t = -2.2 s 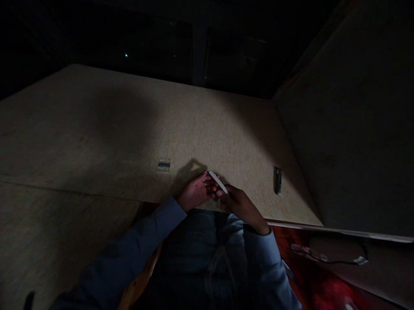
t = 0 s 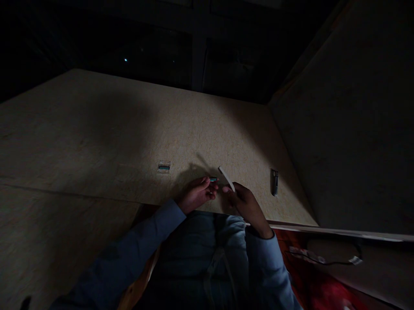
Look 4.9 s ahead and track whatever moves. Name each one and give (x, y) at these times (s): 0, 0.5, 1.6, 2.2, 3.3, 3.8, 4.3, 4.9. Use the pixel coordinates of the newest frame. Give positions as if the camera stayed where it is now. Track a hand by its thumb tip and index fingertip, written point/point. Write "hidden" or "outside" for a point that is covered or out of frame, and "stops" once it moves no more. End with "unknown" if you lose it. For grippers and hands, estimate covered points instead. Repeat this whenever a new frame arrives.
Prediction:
white stapler: (227, 180) (224, 182) (226, 183) (224, 183) (220, 182) (219, 182) stops
left hand: (211, 180)/(217, 182) (219, 188)/(222, 189) (211, 182)/(211, 184) (212, 180)/(219, 190) (205, 177)/(211, 180) (208, 180)/(211, 181) (207, 178)/(216, 178) (206, 178)/(215, 178)
right hand: (223, 188)/(223, 194) (218, 191)/(218, 192) (219, 191)/(217, 187) (215, 192)/(213, 188) (222, 189)/(225, 203) (221, 190)/(223, 202) stops

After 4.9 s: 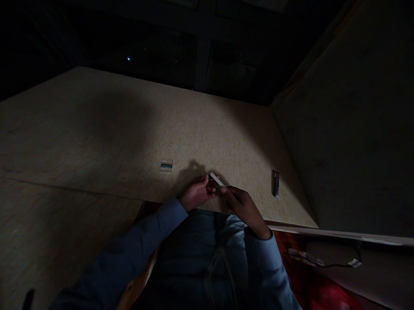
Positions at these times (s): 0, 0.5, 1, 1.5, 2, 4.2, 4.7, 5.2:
small metal staple strip: hidden hidden hidden hidden (213, 178) hidden hidden (297, 196)
left hand: (208, 177)/(217, 177) (208, 175)/(216, 178) (209, 176)/(217, 178) (210, 178)/(217, 179) (211, 178)/(216, 179) (298, 201)/(294, 203) (308, 199)/(304, 196) (262, 215)/(272, 213)

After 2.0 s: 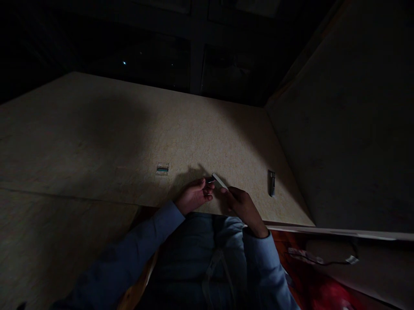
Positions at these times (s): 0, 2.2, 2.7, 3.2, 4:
white stapler: (221, 183) hidden hidden hidden (237, 184)
small metal staple strip: (210, 180) hidden hidden (293, 195) (293, 195)
left hand: (207, 180)/(213, 181) (294, 201)/(290, 202) (304, 198)/(300, 195) (258, 216)/(268, 214) (193, 177)/(196, 176)

